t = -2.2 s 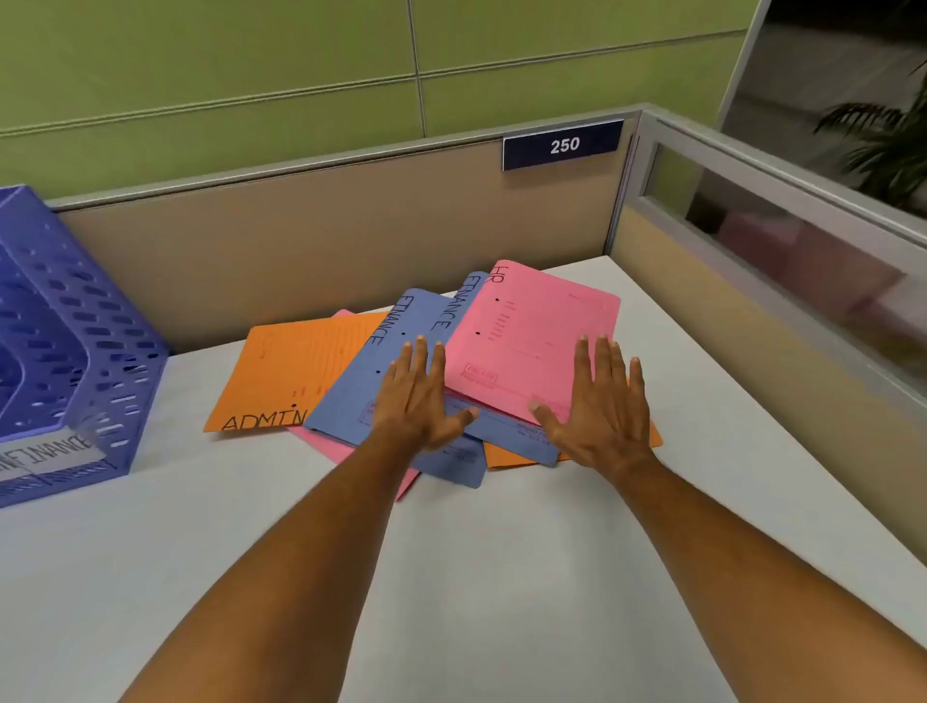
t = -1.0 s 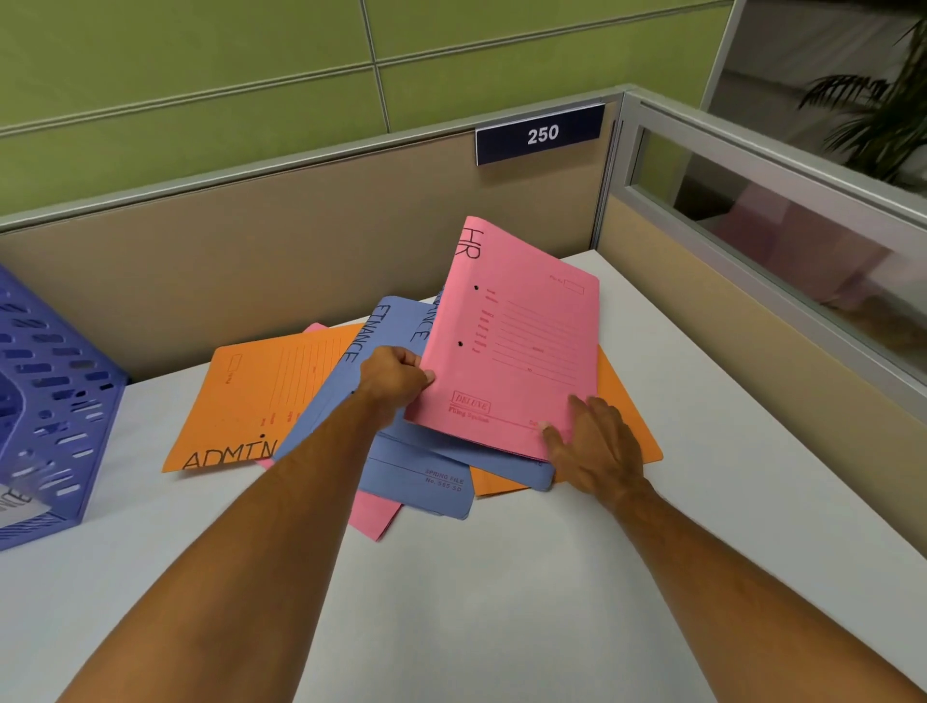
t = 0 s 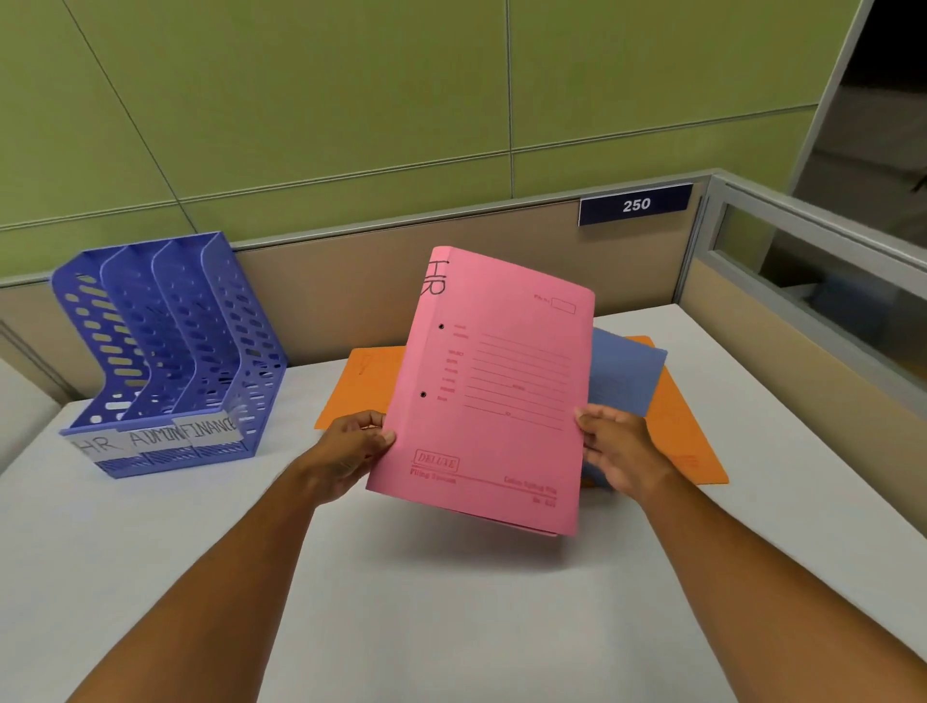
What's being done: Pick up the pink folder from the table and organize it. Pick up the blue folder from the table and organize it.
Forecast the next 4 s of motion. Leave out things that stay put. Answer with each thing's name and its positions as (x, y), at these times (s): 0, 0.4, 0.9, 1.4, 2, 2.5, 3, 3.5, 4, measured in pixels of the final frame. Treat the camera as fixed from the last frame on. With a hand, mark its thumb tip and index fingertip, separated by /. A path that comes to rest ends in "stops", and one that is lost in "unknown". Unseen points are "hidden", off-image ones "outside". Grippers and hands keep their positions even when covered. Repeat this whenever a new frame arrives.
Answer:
pink HR folder: (492, 388) (424, 438) (240, 573) outside outside outside stops
left hand: (392, 436)/(395, 434) (326, 468)/(333, 457) (144, 571)/(138, 576) outside outside outside outside (118, 648)/(90, 558) (315, 577)/(283, 491)
right hand: (575, 414)/(568, 410) (519, 436)/(512, 432) (350, 529)/(349, 531) (185, 636)/(195, 628) outside/(101, 701) (63, 633)/(90, 689) (55, 678)/(154, 592) (178, 643)/(252, 541) (366, 566)/(423, 485)

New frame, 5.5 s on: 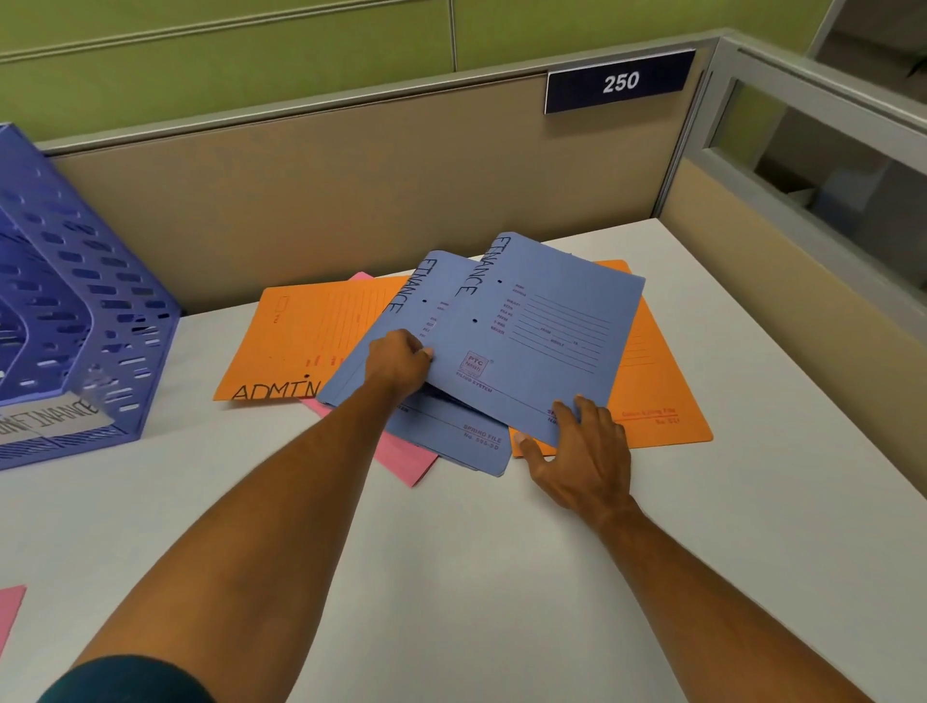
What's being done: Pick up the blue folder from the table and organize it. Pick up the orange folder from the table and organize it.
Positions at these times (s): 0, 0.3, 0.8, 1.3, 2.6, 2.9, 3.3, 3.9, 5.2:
blue FINANCE folder: (536, 333) (532, 338) (534, 316) (481, 357) (425, 658) (427, 637) (408, 643) stops
orange ADMIN folder: (652, 377) (652, 377) (652, 377) (652, 377) (652, 377) (652, 377) (652, 377) (652, 377) (601, 360)
left hand: (428, 348)/(416, 347) (424, 372)/(410, 372) (405, 392)/(398, 388) (328, 457)/(332, 428) outside outside outside/(184, 691) outside/(234, 598) (536, 425)/(518, 389)
right hand: (525, 436)/(561, 405) (540, 434)/(573, 422) (600, 413)/(617, 391) (590, 410)/(585, 393) outside (473, 700)/outside (449, 697)/(477, 680) (405, 692)/(488, 568) (589, 462)/(633, 404)

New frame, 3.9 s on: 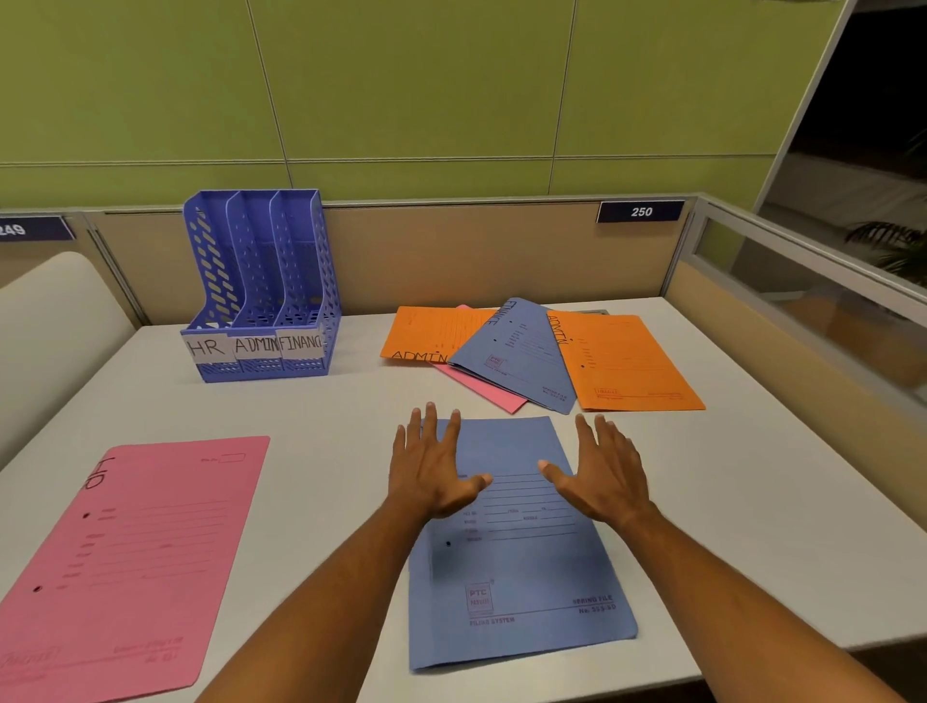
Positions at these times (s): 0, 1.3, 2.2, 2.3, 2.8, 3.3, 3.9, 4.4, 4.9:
orange ADMIN folder: (623, 359) (632, 352) (627, 320) (623, 316) (554, 337) (442, 413) (329, 516) (351, 524) (348, 533)
left hand: (488, 467)/(453, 406) (592, 384)/(579, 367) (569, 365)/(567, 355) (559, 361)/(558, 351) (483, 383)/(484, 367) (357, 415)/(359, 416) (234, 507)/(234, 512) (255, 519)/(252, 526) (256, 520)/(253, 527)
right hand: (541, 458)/(581, 412) (625, 409)/(651, 383) (657, 379)/(669, 363) (662, 370)/(672, 355) (622, 356)/(621, 351) (508, 399)/(504, 398) (408, 480)/(401, 477) (429, 484)/(423, 481) (430, 501)/(429, 498)

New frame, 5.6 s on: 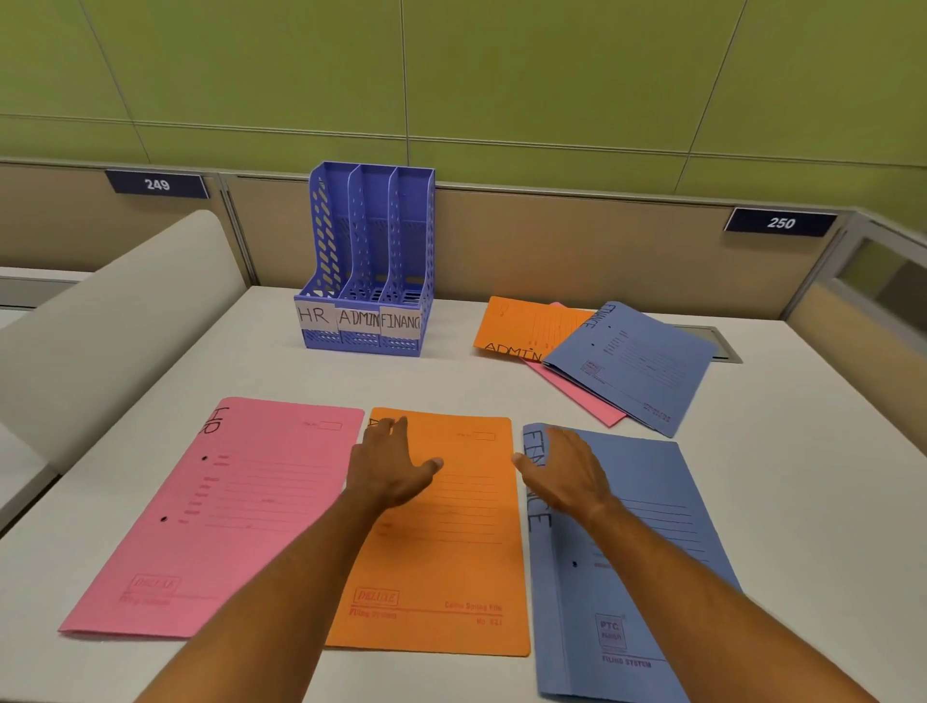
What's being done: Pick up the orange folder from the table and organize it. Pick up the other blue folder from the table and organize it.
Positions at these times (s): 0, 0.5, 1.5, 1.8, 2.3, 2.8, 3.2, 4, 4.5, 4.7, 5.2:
blue FINANCE folder: (633, 364) (633, 364) (633, 364) (633, 366) (629, 352) (631, 342) (607, 358) (600, 450) (620, 521) (617, 538) (610, 542)
left hand: (439, 456)/(401, 414) (549, 438)/(514, 376) (584, 372)/(558, 347) (564, 347)/(556, 351) (574, 338)/(571, 340) (564, 340)/(563, 343) (546, 361)/(550, 343) (547, 435)/(540, 429) (551, 530)/(543, 522) (551, 546)/(541, 539) (546, 510)/(530, 507)
right hand: (514, 453)/(546, 430) (584, 435)/(627, 392) (634, 422)/(660, 398) (637, 417)/(659, 399) (652, 410)/(669, 400) (714, 389)/(709, 386) (708, 373)/(707, 367) (731, 471)/(732, 479) (760, 541)/(772, 539) (757, 555)/(768, 554) (738, 538)/(751, 548)

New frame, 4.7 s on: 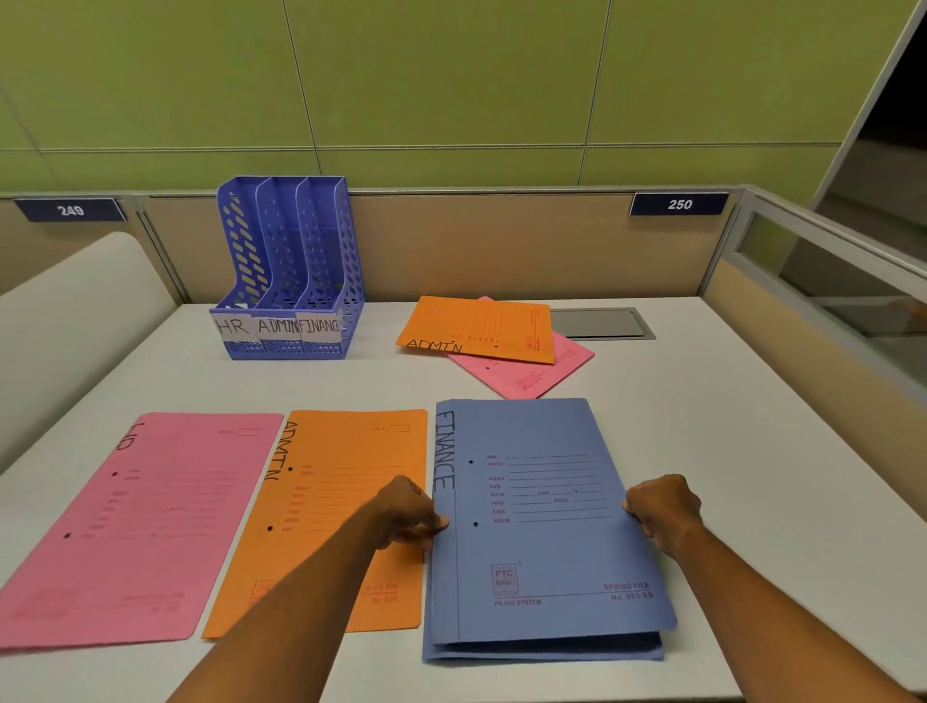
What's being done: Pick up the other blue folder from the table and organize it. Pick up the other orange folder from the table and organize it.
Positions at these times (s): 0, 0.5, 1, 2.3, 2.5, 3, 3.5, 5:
blue FINANCE folder: (539, 515) (535, 519) (526, 494) stops
orange ADMIN folder: (481, 329) (481, 329) (481, 329) (481, 329) (494, 305) (497, 300) (491, 276) (341, 361)
left hand: (444, 523)/(435, 517) (440, 490)/(427, 489) (464, 447)/(428, 399) (467, 352)/(437, 343) (452, 345)/(430, 338) (467, 330)/(461, 330) (458, 295)/(448, 295) (264, 339)/(266, 333)
right hand: (638, 511)/(643, 509) (619, 498)/(628, 505) (551, 446)/(583, 424) (509, 370)/(532, 342) (509, 371)/(532, 346) (514, 366)/(533, 347) (517, 347)/(535, 330) (419, 367)/(417, 363)

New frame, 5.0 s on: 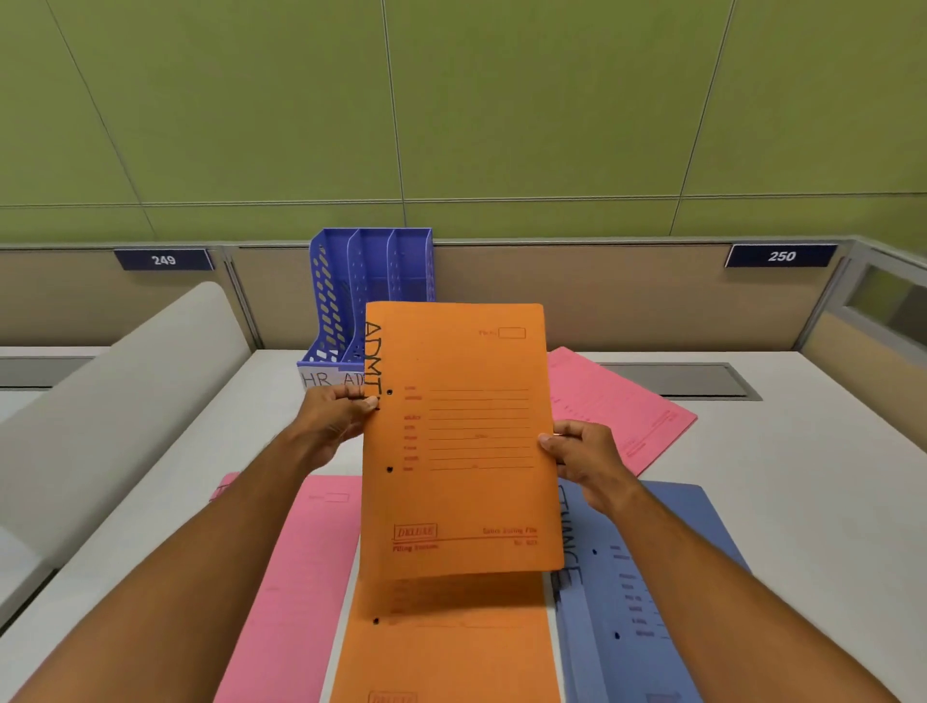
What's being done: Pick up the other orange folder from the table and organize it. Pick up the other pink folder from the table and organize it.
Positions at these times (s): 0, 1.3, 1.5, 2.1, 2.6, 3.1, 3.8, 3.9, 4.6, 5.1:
orange ADMIN folder: (461, 435) (447, 587) (442, 569) stops
pink HR folder: (616, 406) (616, 406) (616, 406) (616, 406) (616, 406) (616, 406) (617, 387) (619, 383) (613, 364) (534, 359)
left hand: (375, 406)/(377, 400) (369, 506)/(364, 529) (374, 495)/(365, 521) (488, 497)/(451, 456) (571, 473)/(530, 431) (602, 433)/(572, 420) (574, 414)/(576, 408) (579, 412)/(578, 405) (567, 382)/(564, 383) (471, 374)/(472, 375)
right hand: (540, 441)/(539, 437) (516, 549)/(540, 557) (516, 522)/(539, 544) (538, 502)/(576, 460) (593, 466)/(627, 426) (606, 454)/(631, 429) (619, 445)/(627, 440) (621, 443)/(628, 440) (637, 419)/(644, 409) (608, 410)/(612, 399)

